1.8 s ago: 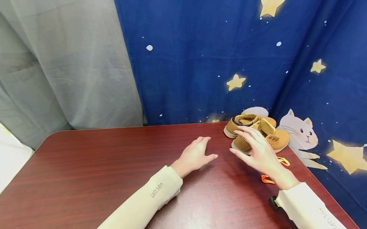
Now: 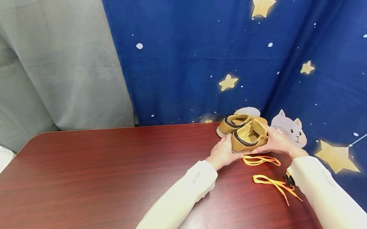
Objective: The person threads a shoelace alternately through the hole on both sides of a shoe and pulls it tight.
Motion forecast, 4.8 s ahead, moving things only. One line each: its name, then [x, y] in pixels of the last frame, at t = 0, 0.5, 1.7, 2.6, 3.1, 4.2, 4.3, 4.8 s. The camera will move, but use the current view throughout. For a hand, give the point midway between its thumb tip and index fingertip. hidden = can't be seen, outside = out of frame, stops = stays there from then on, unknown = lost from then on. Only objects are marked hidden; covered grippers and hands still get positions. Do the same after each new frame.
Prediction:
tan shoe: [253, 138] [255, 137] [238, 142] [195, 161] [186, 167] [179, 176] stops
left hand: [235, 146] [234, 145] [214, 146] [170, 165] [161, 173] [152, 184] [152, 183] [156, 174]
right hand: [252, 139] [251, 141] [235, 141] [198, 162] [191, 169] [179, 174] [180, 173] [183, 176]

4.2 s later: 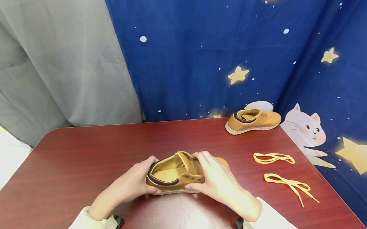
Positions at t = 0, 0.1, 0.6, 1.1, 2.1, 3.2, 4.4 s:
tan shoe: [185, 174] [184, 174] [185, 173] [193, 175] [196, 168] [190, 165] [191, 165]
yellow shoelace: [288, 182] [288, 182] [288, 182] [288, 182] [289, 180] [246, 172] [239, 174]
left hand: [158, 181] [158, 180] [162, 171] [199, 178] [192, 181] [185, 174] [185, 173]
right hand: [185, 172] [187, 171] [190, 174] [202, 178] [275, 173] [239, 167] [252, 181]

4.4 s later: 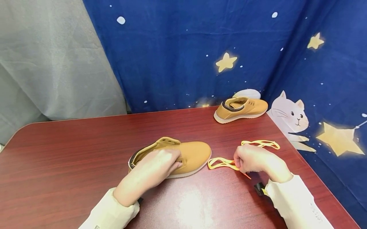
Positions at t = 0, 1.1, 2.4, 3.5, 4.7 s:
yellow shoelace: [228, 164] [210, 172] [204, 189] [200, 189] [197, 185]
right hand: [240, 169] [204, 180] [178, 170] [176, 171] [181, 166]

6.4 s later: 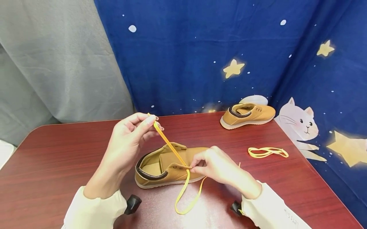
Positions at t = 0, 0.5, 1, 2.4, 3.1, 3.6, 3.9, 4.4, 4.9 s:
left hand: [152, 120] [174, 136] [183, 153] [177, 155] [178, 155] [177, 156] [176, 157] [173, 144] [173, 147]
right hand: [188, 171] [183, 149] [181, 149] [181, 150] [180, 147] [177, 149] [177, 147] [178, 143] [180, 136]

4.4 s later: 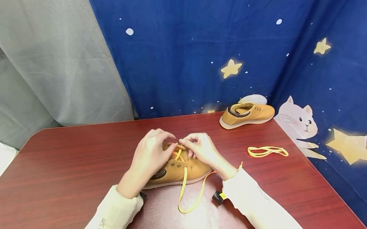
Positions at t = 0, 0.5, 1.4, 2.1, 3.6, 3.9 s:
yellow shoelace: [182, 190] [182, 190] [182, 190] [183, 187] [180, 162] [180, 158]
right hand: [176, 144] [179, 136] [177, 140] [180, 123] [189, 96] [195, 89]

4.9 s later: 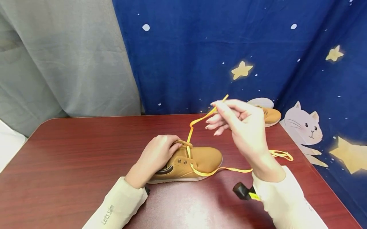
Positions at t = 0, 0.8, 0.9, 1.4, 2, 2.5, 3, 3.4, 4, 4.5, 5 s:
yellow shoelace: [192, 164] [192, 163] [191, 163] [191, 160] [191, 160] [191, 157] stops
left hand: [178, 145] [175, 141] [173, 141] [178, 157] [174, 157] [174, 156] [174, 156] [174, 156] [173, 157] [173, 162] [178, 165]
right hand: [212, 106] [192, 149] [190, 148] [188, 154] [188, 157] [185, 160] [185, 165] [186, 166] [187, 167] [186, 166] [185, 169]

